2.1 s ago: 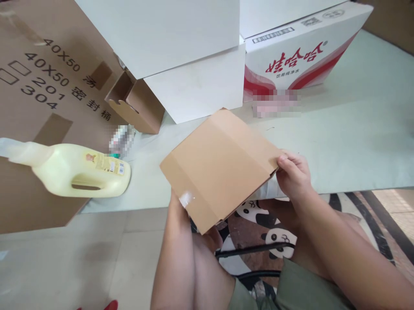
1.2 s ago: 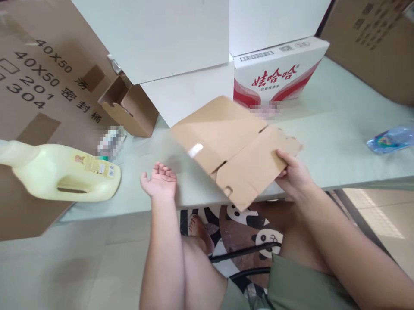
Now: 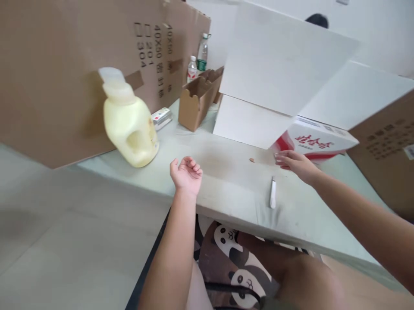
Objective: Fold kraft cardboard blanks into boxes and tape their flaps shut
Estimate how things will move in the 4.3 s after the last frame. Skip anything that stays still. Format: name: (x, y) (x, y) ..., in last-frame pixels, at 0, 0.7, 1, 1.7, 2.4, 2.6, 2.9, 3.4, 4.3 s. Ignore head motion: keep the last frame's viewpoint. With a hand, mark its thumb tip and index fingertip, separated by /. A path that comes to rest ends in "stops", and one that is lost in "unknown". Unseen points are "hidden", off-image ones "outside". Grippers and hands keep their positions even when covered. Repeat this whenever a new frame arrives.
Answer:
kraft cardboard box: (195, 103) (192, 111) (232, 180) (252, 210) (261, 214) (263, 215) (266, 218) (265, 227) (240, 183)
left hand: (177, 159)/(187, 161) (161, 157)/(169, 158) (178, 154)/(178, 150) (227, 192)/(225, 186) (258, 222)/(247, 206) (258, 229)/(248, 211) (259, 237)/(251, 219) (256, 226)/(251, 205) (216, 201)/(217, 197)
right hand: (276, 157)/(276, 156) (197, 116)/(193, 117) (265, 164)/(259, 164) (299, 214)/(296, 207) (329, 235)/(304, 215) (319, 251)/(308, 224) (310, 254)/(307, 228) (327, 256)/(314, 245) (297, 241)/(280, 215)

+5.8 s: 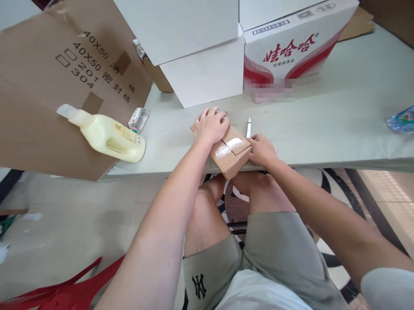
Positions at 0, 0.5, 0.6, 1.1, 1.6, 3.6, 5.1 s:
kraft cardboard box: (225, 146) (226, 147) (227, 147) (228, 148) (225, 147) (199, 158) (233, 207)
white utility knife: (249, 129) (292, 151) (287, 153) (253, 173) (246, 170) (280, 139) (280, 139)
left hand: (226, 120)/(227, 118) (225, 121)/(227, 121) (226, 121)/(227, 121) (228, 119)/(227, 122) (223, 120)/(227, 122) (167, 166)/(169, 165) unknown
right hand: (244, 150)/(243, 145) (284, 164)/(284, 151) (279, 175)/(279, 156) (256, 179)/(241, 178) (248, 176)/(235, 174) (227, 172)/(222, 157) (289, 215)/(273, 202)

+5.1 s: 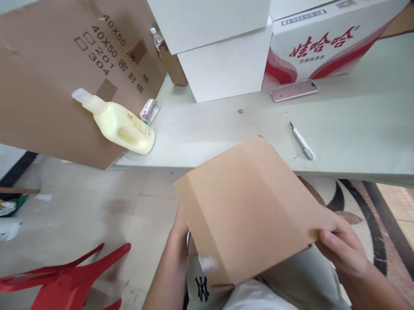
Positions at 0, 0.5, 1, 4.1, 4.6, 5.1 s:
kraft cardboard box: (249, 211) (237, 205) (237, 189) (392, 37) stops
right hand: (318, 228)/(298, 210) (309, 211)/(298, 196) (305, 195)/(312, 177) unknown

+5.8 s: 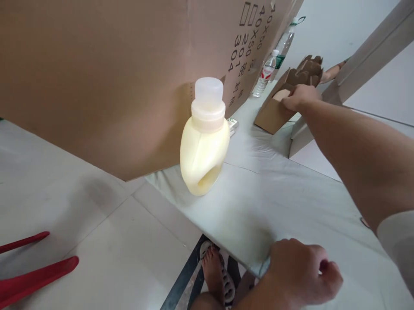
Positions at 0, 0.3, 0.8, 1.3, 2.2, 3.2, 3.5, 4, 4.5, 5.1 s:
kraft cardboard box: (275, 103) (268, 106) (411, 306) (384, 276) (332, 253) (365, 261) (361, 266) (356, 262) (367, 265) (370, 270)
left hand: (333, 266)/(325, 274) (313, 241)/(308, 257) outside/(374, 254) outside/(372, 259) (325, 245)/(316, 219) outside/(369, 243) outside outside/(413, 277) outside outside

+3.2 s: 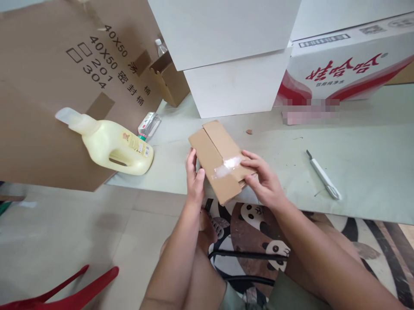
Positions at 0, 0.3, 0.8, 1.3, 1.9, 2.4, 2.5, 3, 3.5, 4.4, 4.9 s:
kraft cardboard box: (220, 160) (220, 162) (217, 164) (222, 162) (224, 164) (233, 164) (234, 166) (234, 166) (227, 144) (230, 147) (236, 149)
white utility knife: (324, 176) (324, 176) (313, 177) (318, 173) (271, 197) (292, 204) (310, 212) (341, 198) (305, 189) (279, 182) (279, 182)
left hand: (201, 169)/(193, 151) (203, 165)/(209, 153) (201, 167)/(207, 155) (206, 170)/(211, 155) (209, 173)/(214, 157) (214, 171)/(221, 157) (215, 171)/(221, 157) (211, 170)/(217, 155) (189, 155)/(196, 152) (197, 156)/(195, 152) (193, 157)/(193, 156)
right hand: (244, 175)/(240, 165) (258, 170)/(252, 158) (305, 172)/(310, 157) (284, 168)/(276, 165) (244, 182)/(240, 184) (263, 188)/(257, 192) (272, 193)/(264, 198) (310, 177)/(301, 173) (269, 177)/(262, 162) (253, 165)/(257, 154) (280, 150)/(279, 160)

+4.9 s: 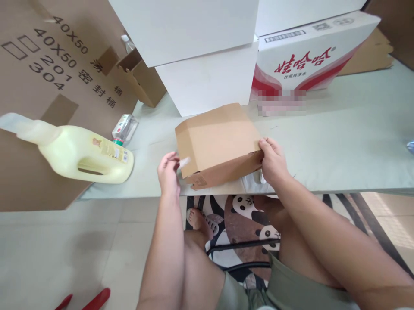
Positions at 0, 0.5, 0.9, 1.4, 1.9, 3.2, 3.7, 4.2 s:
kraft cardboard box: (220, 145) (212, 167) (208, 152) outside (359, 70) stops
kraft cardboard box: (142, 79) (142, 79) (142, 79) (142, 79) (142, 79) (131, 88) (184, 166) (209, 160)
left hand: (176, 157)/(176, 155) (174, 158)/(177, 161) (170, 154)/(174, 153) (161, 156)/(165, 155) (166, 154)/(171, 153) (148, 160)/(151, 165) (119, 170)/(130, 158) (143, 156)/(170, 153)
right hand: (258, 139)/(258, 149) (255, 140)/(253, 147) (248, 147)/(248, 153) outside (340, 103)/(349, 100) (130, 99)/(134, 94) (206, 152)/(206, 142) (228, 149)/(236, 142)

